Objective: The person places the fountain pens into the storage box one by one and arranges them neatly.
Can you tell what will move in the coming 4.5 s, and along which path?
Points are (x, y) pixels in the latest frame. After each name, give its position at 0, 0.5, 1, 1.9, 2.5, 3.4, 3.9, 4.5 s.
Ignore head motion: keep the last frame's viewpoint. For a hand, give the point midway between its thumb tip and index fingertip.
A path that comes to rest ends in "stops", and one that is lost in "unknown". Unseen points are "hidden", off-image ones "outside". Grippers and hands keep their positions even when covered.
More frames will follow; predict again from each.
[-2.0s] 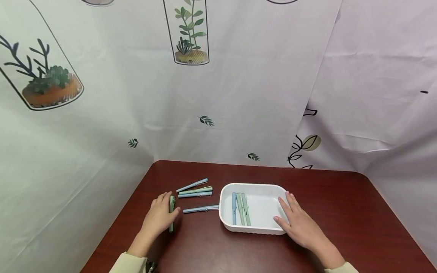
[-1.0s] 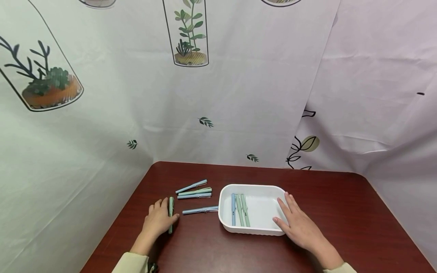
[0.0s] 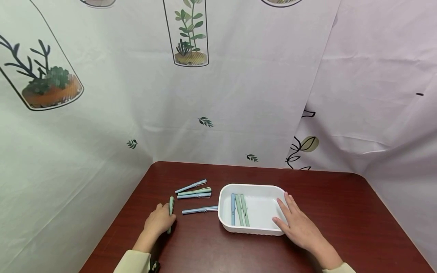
light green fountain pen: (171, 214) (167, 211) (174, 209) (194, 207) (208, 207) (237, 205) (249, 204) (259, 206)
left hand: (165, 213) (160, 212) (169, 206) (192, 205) (207, 205) (236, 205) (250, 204) (260, 207)

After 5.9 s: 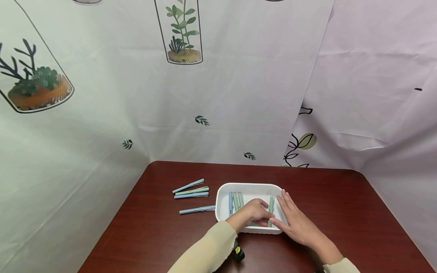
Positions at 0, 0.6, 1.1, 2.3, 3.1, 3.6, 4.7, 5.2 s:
left hand: (271, 216) (273, 217) (264, 213) (214, 201) (198, 203) (196, 204) (194, 210) (195, 211)

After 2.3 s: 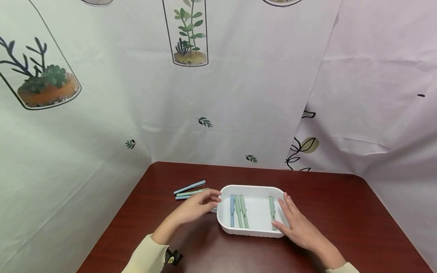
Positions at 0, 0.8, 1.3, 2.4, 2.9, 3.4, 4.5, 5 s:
left hand: (217, 202) (200, 204) (198, 205) (196, 212) stops

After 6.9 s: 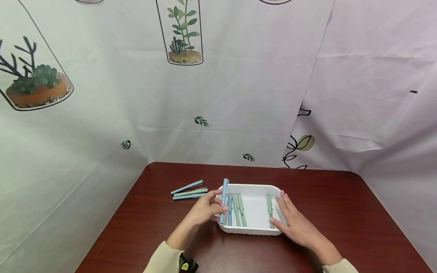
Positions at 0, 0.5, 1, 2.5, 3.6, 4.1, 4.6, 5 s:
light blue fountain pen: (224, 201) (232, 202) (244, 203) (262, 209) (265, 211) stops
left hand: (223, 202) (232, 202) (244, 203) (263, 211) (265, 215) (263, 212) (253, 208) (237, 203)

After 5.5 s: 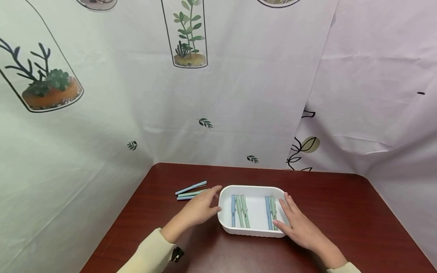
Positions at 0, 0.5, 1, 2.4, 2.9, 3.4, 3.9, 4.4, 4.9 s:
light blue fountain pen: (189, 198) (189, 198) (189, 198) (196, 204) (199, 199) (203, 200) (211, 203) (220, 205) (227, 203)
left hand: (217, 200) (198, 200) (194, 201) (191, 206) (196, 204) (202, 203) (211, 205) (220, 206) (229, 205)

